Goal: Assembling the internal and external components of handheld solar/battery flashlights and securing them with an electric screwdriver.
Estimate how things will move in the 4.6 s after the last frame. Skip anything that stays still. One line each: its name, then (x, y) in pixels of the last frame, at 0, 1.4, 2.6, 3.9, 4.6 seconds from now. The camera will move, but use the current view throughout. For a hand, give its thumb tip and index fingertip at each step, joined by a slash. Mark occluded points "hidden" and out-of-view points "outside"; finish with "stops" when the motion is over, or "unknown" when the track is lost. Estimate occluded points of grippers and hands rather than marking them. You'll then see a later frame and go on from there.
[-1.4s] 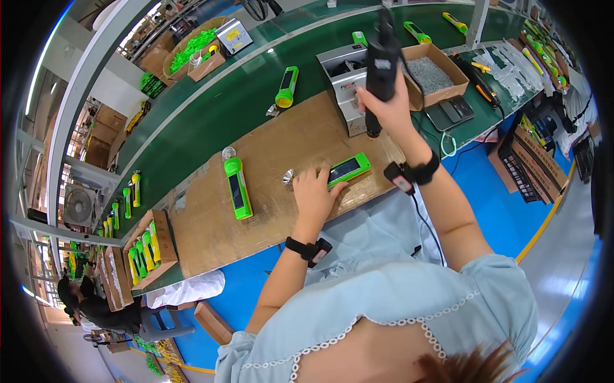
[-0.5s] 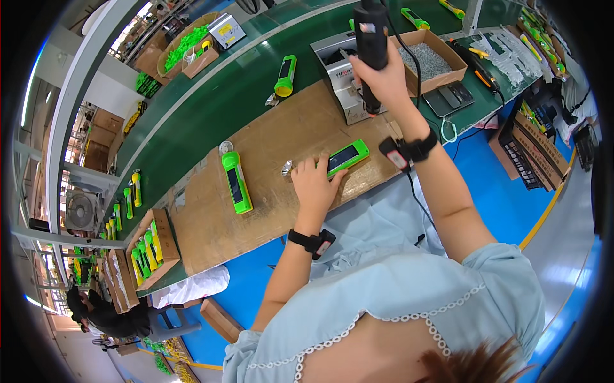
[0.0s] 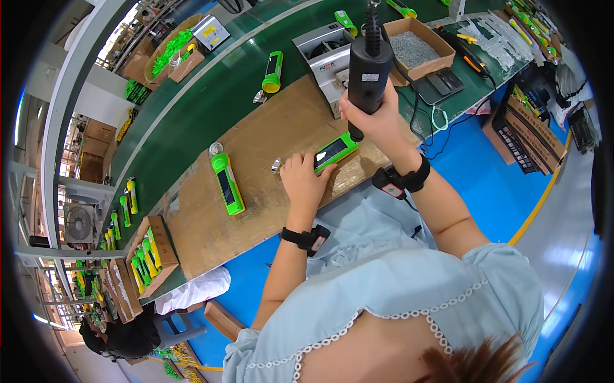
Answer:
black electric screwdriver: (367, 79) (370, 25) (341, 61) (356, 18) (337, 73)
left hand: (333, 166)/(315, 152) (354, 149)/(341, 134) (355, 150)/(345, 134) (345, 146)/(334, 134) (331, 177)/(321, 156)
right hand: (337, 105)/(352, 76) (346, 32)/(357, 11) (320, 89)/(334, 60) (334, 32)/(358, 13) (308, 100)/(323, 63)

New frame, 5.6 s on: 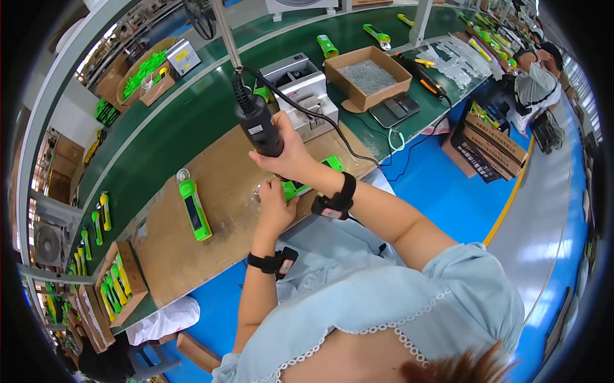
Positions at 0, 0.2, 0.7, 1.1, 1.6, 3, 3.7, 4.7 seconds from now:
black electric screwdriver: (261, 129) (261, 126) (331, 51) (318, 48) (328, 93) (299, 131) (326, 142) (358, 125)
green solar flashlight: (307, 180) (309, 179) (307, 178) (308, 177) (308, 176) (314, 172) (294, 193) (239, 93)
left hand: (294, 198)/(282, 178) (295, 199)/(283, 177) (296, 198)/(285, 178) (297, 196)/(285, 179) (298, 196)/(286, 177) (298, 198)/(288, 176) (285, 223)/(268, 205) (216, 221)/(201, 214)
right hand: (252, 154)/(267, 124) (253, 156)/(269, 126) (299, 69)/(330, 48) (298, 61)/(322, 47) (297, 109)/(321, 86) (272, 158)/(295, 131) (302, 173)/(303, 122) (336, 136)/(350, 111)

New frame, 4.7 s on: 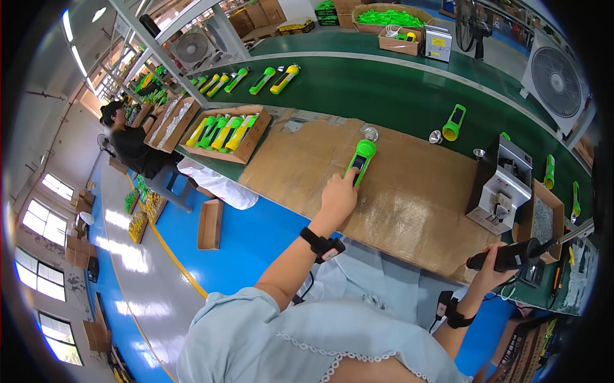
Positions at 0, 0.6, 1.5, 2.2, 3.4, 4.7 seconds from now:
black electric screwdriver: (508, 257) (511, 244) (551, 197) (524, 230) (508, 238) (502, 239)
green solar flashlight: (360, 164) (424, 220) (426, 227) (424, 230) (421, 228) (420, 228)
left hand: (356, 189)/(353, 172) (427, 234)/(431, 227) (438, 246)/(438, 224) (432, 246)/(440, 226) (438, 247)/(443, 234) (438, 250)/(446, 234)
right hand: (492, 245)/(515, 241) (498, 234)/(522, 234) (538, 184)/(555, 188) (503, 222)/(521, 217) (481, 231)/(506, 226) (476, 232)/(501, 223)

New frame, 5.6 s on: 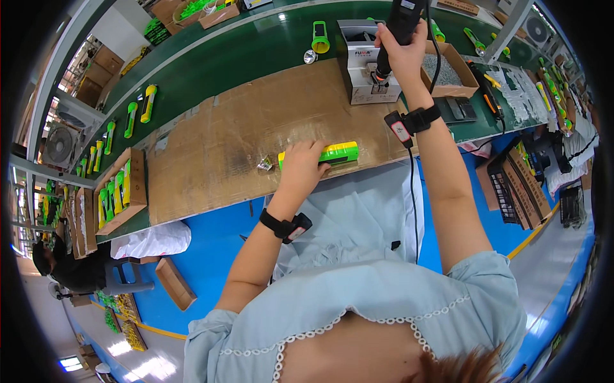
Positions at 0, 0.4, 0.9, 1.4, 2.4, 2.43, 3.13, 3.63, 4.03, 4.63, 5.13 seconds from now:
black electric screwdriver: (399, 27) (396, 40) (387, 62) (372, 65) (391, 83) (392, 79) (405, 12) (388, 18) (418, 45) (393, 32) (369, 83)
green solar flashlight: (319, 155) (319, 153) (318, 144) (318, 141) (325, 142) (323, 143) (315, 145) (317, 145) (313, 145) (337, 137) (334, 137)
left hand: (326, 166)/(326, 145) (323, 157)/(325, 144) (332, 152)/(328, 133) (333, 151)/(328, 132) (356, 149)/(350, 124) (356, 149)/(351, 125) (352, 149)/(343, 130) (354, 149)/(345, 128) (306, 160)/(297, 138) (331, 154)/(319, 133) (333, 151)/(320, 129)
right hand: (380, 25)/(400, 22) (372, 43)/(386, 31) (356, 72)/(374, 52) (345, 78)/(362, 51) (372, 97)/(373, 70) (377, 93)/(378, 65) (381, 16)/(401, 5) (368, 29)/(381, 21) (390, 45)/(407, 33) (371, 36)/(385, 27) (331, 95)/(354, 72)

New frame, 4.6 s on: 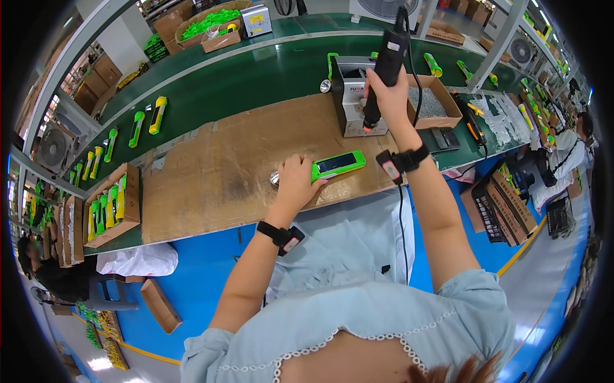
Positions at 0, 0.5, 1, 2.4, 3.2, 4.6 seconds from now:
black electric screwdriver: (387, 69) (365, 116) (342, 121) (391, 55) (352, 106) (320, 109)
left hand: (324, 182)/(314, 163) (326, 179)/(315, 158) (321, 181)/(313, 157) (307, 187)/(309, 164) (309, 188)/(310, 161) (309, 183)/(306, 157)
right hand: (367, 73)/(379, 64) (331, 127)/(352, 106) (313, 138)/(332, 118) (371, 62)/(388, 56) (320, 122)/(345, 100) (300, 137)/(317, 115)

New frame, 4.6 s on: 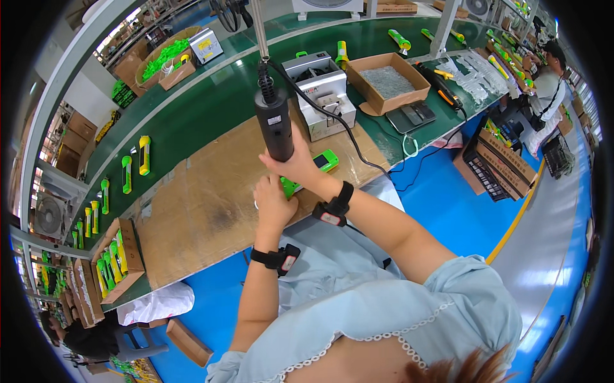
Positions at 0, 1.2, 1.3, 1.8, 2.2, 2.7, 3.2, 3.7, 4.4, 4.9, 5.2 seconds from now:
black electric screwdriver: (275, 124) (309, 104) (315, 102) (371, 110) (378, 85) (358, 140) (357, 136) (436, 137) (448, 131) (419, 110) (387, 96)
green solar flashlight: (307, 173) (302, 180) (303, 179) (303, 172) (303, 172) (266, 137) (266, 80) (272, 78) stops
green solar flashlight: (127, 174) (127, 174) (127, 174) (127, 174) (127, 174) (127, 174) (127, 174) (127, 174) (97, 155) (93, 166) (150, 174)
yellow solar flashlight: (144, 155) (144, 155) (144, 155) (144, 155) (144, 155) (144, 155) (144, 155) (144, 155) (107, 149) (108, 154) (173, 167)
left hand: (289, 197)/(279, 173) (295, 199)/(284, 179) (296, 200)/(284, 179) (296, 195)/(282, 177) (293, 199)/(282, 178) (266, 167)/(248, 156) (277, 89)/(255, 91) (161, 163)/(146, 170) (157, 164)/(144, 164) (167, 152)/(153, 155) (213, 189)/(196, 187)
right hand: (262, 158)/(274, 131) (277, 135)/(292, 106) (283, 131)/(298, 101) (343, 141)/(361, 119) (345, 146)/(351, 137) (355, 142)/(357, 148) (349, 146)/(352, 151) (387, 142)/(376, 154) (397, 135)/(394, 147) (374, 138)/(376, 145) (379, 129)/(368, 126)

